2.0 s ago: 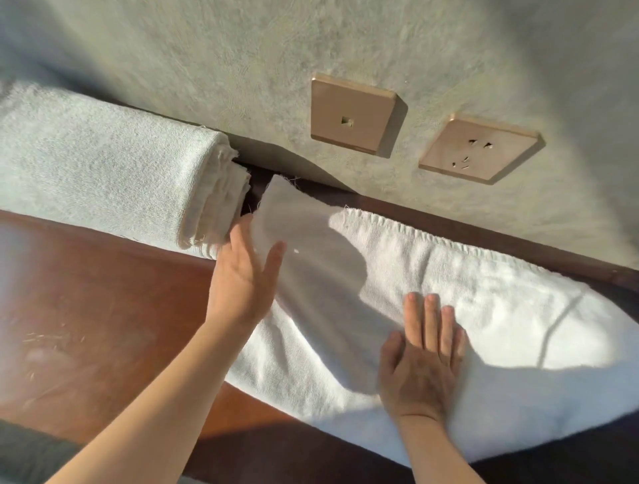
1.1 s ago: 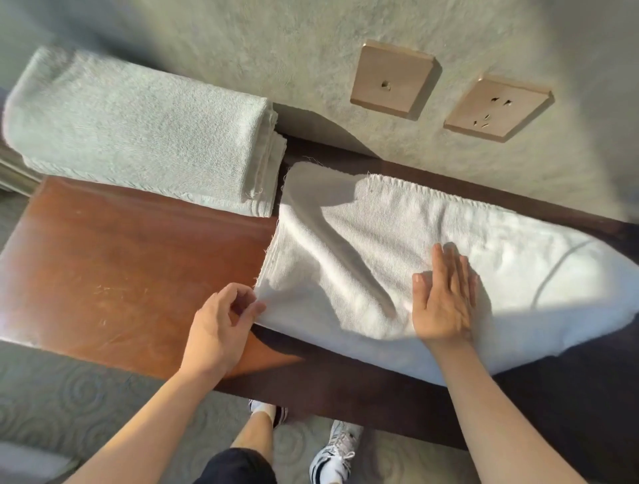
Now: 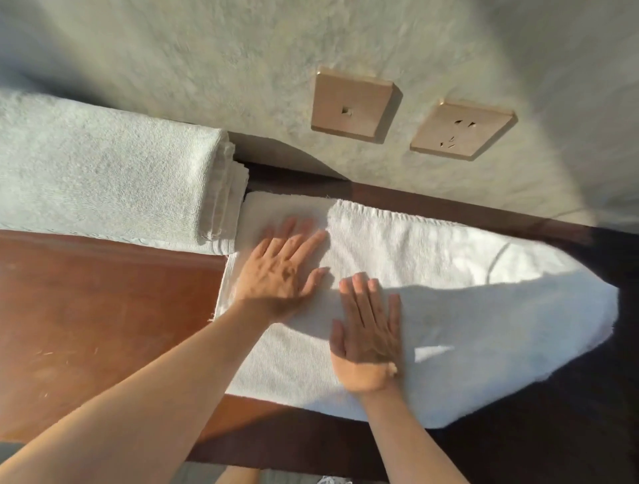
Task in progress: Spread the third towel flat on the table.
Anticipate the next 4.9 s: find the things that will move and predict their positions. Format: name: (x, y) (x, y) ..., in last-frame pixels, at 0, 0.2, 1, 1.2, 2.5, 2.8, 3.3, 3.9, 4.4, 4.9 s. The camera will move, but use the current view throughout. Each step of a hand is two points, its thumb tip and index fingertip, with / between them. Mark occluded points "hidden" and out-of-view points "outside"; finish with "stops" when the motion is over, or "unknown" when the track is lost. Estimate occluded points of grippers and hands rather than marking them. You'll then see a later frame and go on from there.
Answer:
white hand towel: (404, 304) (407, 313) (405, 312) (410, 313) (427, 320) (411, 326) (400, 343) (431, 327) (475, 318) (463, 305)
left hand: (320, 267)/(317, 229) (321, 247)/(322, 227) (292, 193)/(297, 173) (333, 246)/(330, 218) (355, 326)/(357, 286) (335, 350)/(337, 305) (450, 373)/(452, 341) (507, 326)/(499, 288) (507, 325)/(496, 286) (510, 329)/(506, 284)
right hand: (340, 314)/(348, 281) (341, 317)/(351, 281) (344, 317)/(356, 281) (343, 318)/(354, 281) (391, 328)/(388, 291) (429, 355)/(451, 315) (554, 391)/(562, 364) (622, 295)/(599, 301) outside/(627, 286) (638, 300)/(621, 310)

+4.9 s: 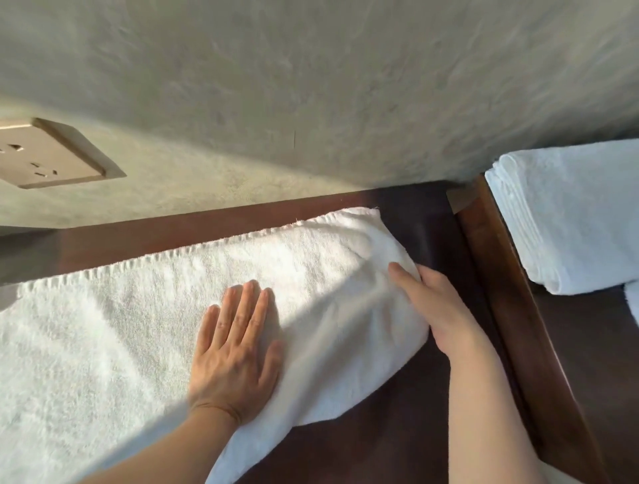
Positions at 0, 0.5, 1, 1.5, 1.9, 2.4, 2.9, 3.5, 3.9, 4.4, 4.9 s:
white hand towel: (180, 344) (180, 353) (188, 358) (210, 364) (218, 363) (230, 354) (229, 349) (230, 348) (229, 344) (216, 352) (214, 361)
left hand: (272, 342)/(261, 291) (278, 343)/(265, 292) (282, 341)/(266, 293) (282, 346)/(268, 294) (284, 352)/(268, 294) (283, 353)/(268, 295) (283, 354)/(267, 296) (284, 356)/(270, 296) (284, 355)/(273, 296) (285, 355)/(271, 294) (285, 353)/(269, 292)
right hand: (387, 266)/(384, 279) (390, 277)/(383, 283) (393, 290)/(392, 284) (409, 344)/(418, 348) (420, 329)/(408, 321) (425, 238)/(400, 242) (396, 214)/(393, 218) (390, 230)/(405, 234) (405, 227)/(407, 221) (354, 249)/(368, 215) (385, 245)/(403, 215)

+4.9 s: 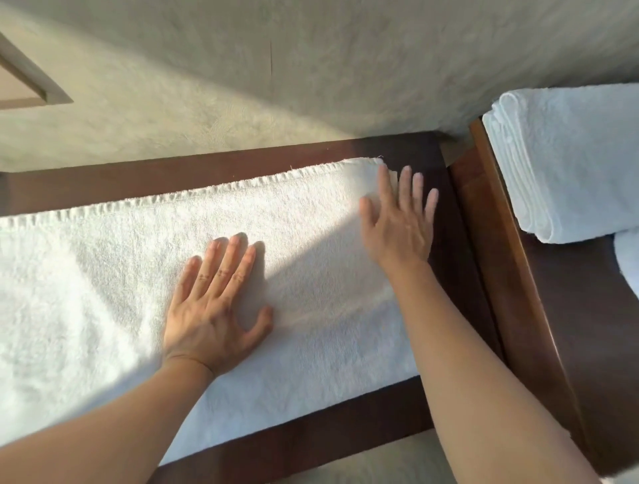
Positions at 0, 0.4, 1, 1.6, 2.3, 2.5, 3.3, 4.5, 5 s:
white hand towel: (190, 314) (192, 313) (184, 322) (177, 327) (149, 331) (140, 330) (143, 333) (107, 339) (120, 333)
left hand: (265, 307)/(248, 245) (268, 307)/(247, 244) (265, 308)/(243, 244) (236, 296)/(218, 250) (115, 359)/(96, 305) (120, 354)/(96, 301) outside outside outside
right hand: (373, 198)/(393, 165) (400, 242)/(426, 213) (322, 343)/(333, 291) (263, 269)/(270, 230) (236, 299)/(245, 261) (197, 314)/(209, 264) (138, 351)/(154, 297) stops

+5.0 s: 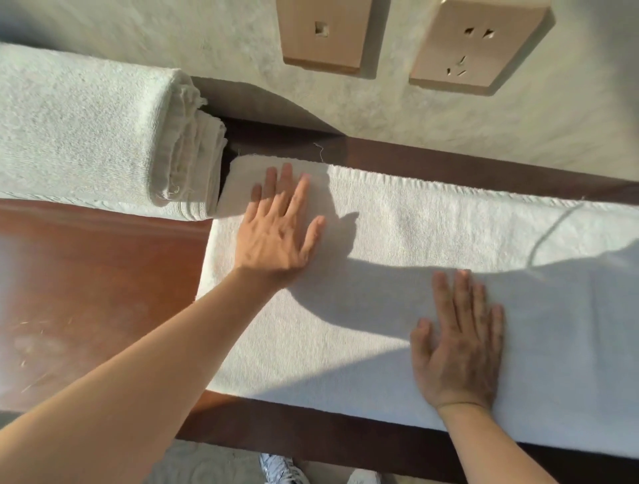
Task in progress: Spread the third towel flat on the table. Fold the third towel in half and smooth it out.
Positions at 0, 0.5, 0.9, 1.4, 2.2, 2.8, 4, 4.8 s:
white hand towel: (439, 299) (437, 297) (431, 296) (427, 299) (450, 306) (491, 307) (528, 322) (338, 285)
left hand: (321, 217)/(303, 175) (321, 185)/(304, 144) (275, 307)/(268, 259) (345, 331)/(344, 280) (460, 340)/(457, 293) (552, 288)/(529, 241) outside (242, 193)/(247, 175)
right hand: (428, 320)/(448, 274) (428, 317)/(447, 274) (430, 318)/(448, 274) (422, 315)/(442, 271) (617, 301)/(630, 260) (638, 254)/outside outside (200, 284)/(236, 266)

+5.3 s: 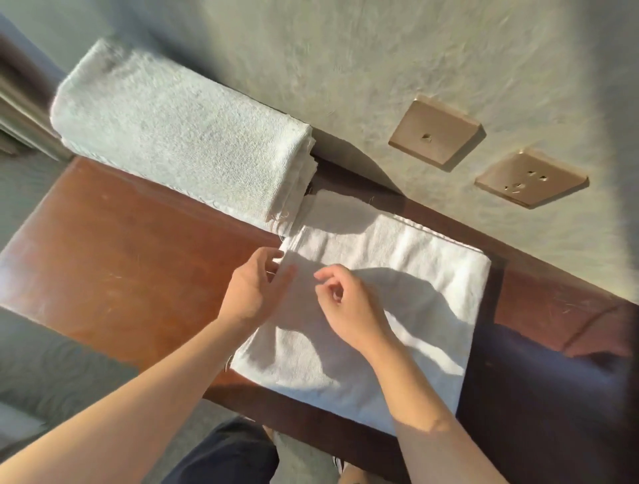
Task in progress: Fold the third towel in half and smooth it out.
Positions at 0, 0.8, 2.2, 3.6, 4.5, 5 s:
white hand towel: (364, 309) (369, 323) (381, 329) stops
left hand: (292, 263)/(283, 253) (256, 315)/(249, 310) (317, 231)/(309, 225) (356, 354)/(334, 308) (351, 359)/(333, 308) (356, 360)/(335, 306)
right hand: (318, 288)/(314, 283) (343, 265)/(335, 239) (469, 245)/(465, 244) (416, 257)/(431, 225) (327, 228)/(319, 198) (435, 338)/(459, 309)

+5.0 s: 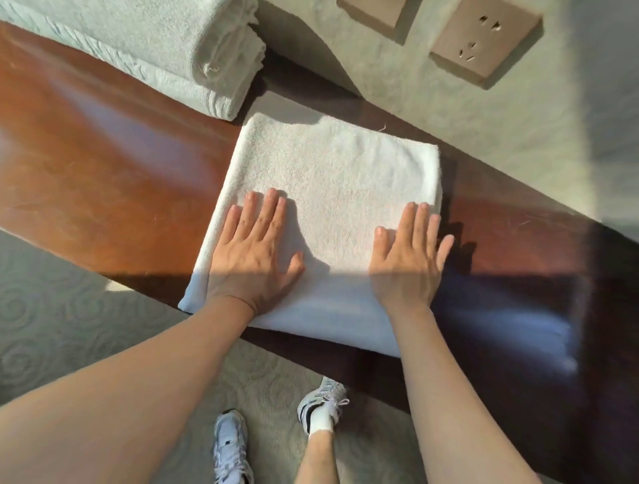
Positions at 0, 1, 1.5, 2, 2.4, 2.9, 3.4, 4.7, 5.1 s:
white hand towel: (324, 225) (326, 229) (329, 230) (327, 227) (334, 215) (334, 213) (334, 203) (346, 144) (355, 143)
left hand: (298, 249)/(278, 193) (289, 267)/(284, 216) (299, 238)/(302, 191) (306, 160)/(294, 116) (315, 153)/(307, 112) (253, 320)/(276, 273) (243, 268)/(266, 255) (357, 153)/(360, 126) (327, 115)/(327, 84)
right hand: (386, 230)/(414, 206) (329, 275)/(349, 237) (328, 278)/(349, 238) (325, 280)/(346, 238) (326, 277)/(350, 236) (324, 283)/(351, 239) (361, 329)/(361, 298) (365, 141)/(373, 124) (420, 158)/(441, 137)

